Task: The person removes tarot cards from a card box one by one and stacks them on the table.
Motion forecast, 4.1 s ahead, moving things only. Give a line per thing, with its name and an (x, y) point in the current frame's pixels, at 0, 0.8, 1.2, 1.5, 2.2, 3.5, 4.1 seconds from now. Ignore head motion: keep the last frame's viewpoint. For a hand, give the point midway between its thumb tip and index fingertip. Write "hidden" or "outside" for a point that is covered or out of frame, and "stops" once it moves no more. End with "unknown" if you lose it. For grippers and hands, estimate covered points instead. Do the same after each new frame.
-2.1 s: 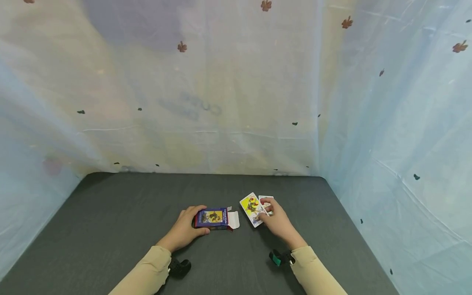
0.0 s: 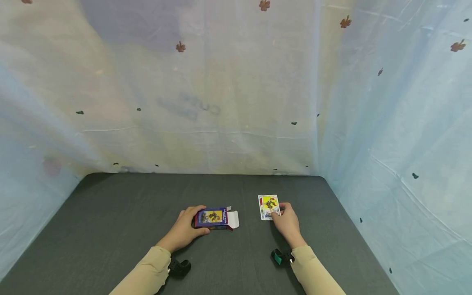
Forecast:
right hand: (275, 210) (273, 211) (273, 212) (272, 212) (272, 212) (266, 212) (268, 211)

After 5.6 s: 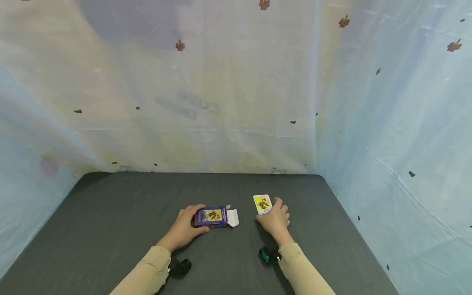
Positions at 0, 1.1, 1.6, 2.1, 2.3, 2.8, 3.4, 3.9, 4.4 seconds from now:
right hand: (264, 208) (233, 209) (228, 215) (226, 217) (225, 218) (224, 221) (225, 222) (229, 220) (229, 219)

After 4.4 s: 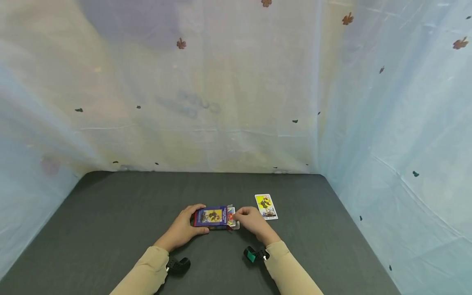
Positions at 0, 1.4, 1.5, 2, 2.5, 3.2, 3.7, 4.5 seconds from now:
tarot card with red-robed figure: (231, 216) (233, 216) (234, 215) (236, 216) (237, 217) (242, 222) (243, 225) (273, 205)
right hand: (230, 219) (231, 211) (233, 210) (237, 210) (236, 211) (243, 220) (243, 223) (274, 206)

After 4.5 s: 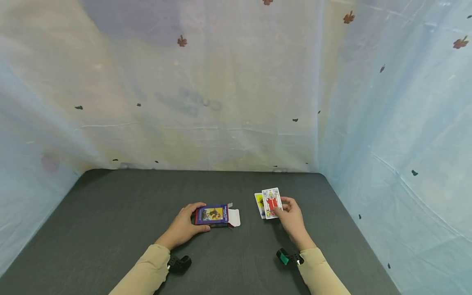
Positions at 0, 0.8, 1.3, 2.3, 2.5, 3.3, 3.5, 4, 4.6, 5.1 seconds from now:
right hand: (273, 204) (270, 200) (271, 201) (267, 204) (268, 204) (266, 206) (266, 206) (267, 207) (268, 206) (259, 206)

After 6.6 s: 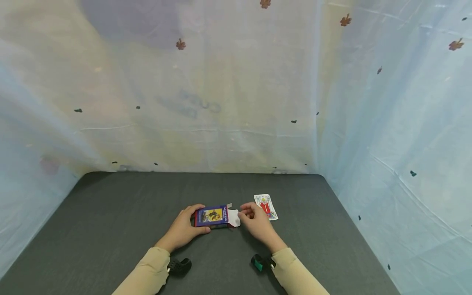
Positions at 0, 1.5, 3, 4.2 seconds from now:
right hand: (236, 213) (224, 217) (232, 211) (237, 212)

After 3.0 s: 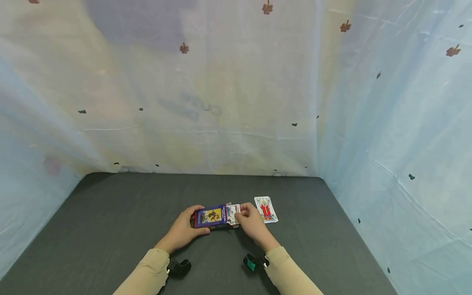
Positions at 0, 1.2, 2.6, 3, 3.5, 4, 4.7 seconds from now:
light blue and yellow tarot card: (233, 215) (236, 217) (237, 218) (238, 217) (240, 219) (241, 221) (270, 206)
right hand: (233, 213) (237, 213) (236, 214) (239, 214) (240, 216) (241, 218) (272, 206)

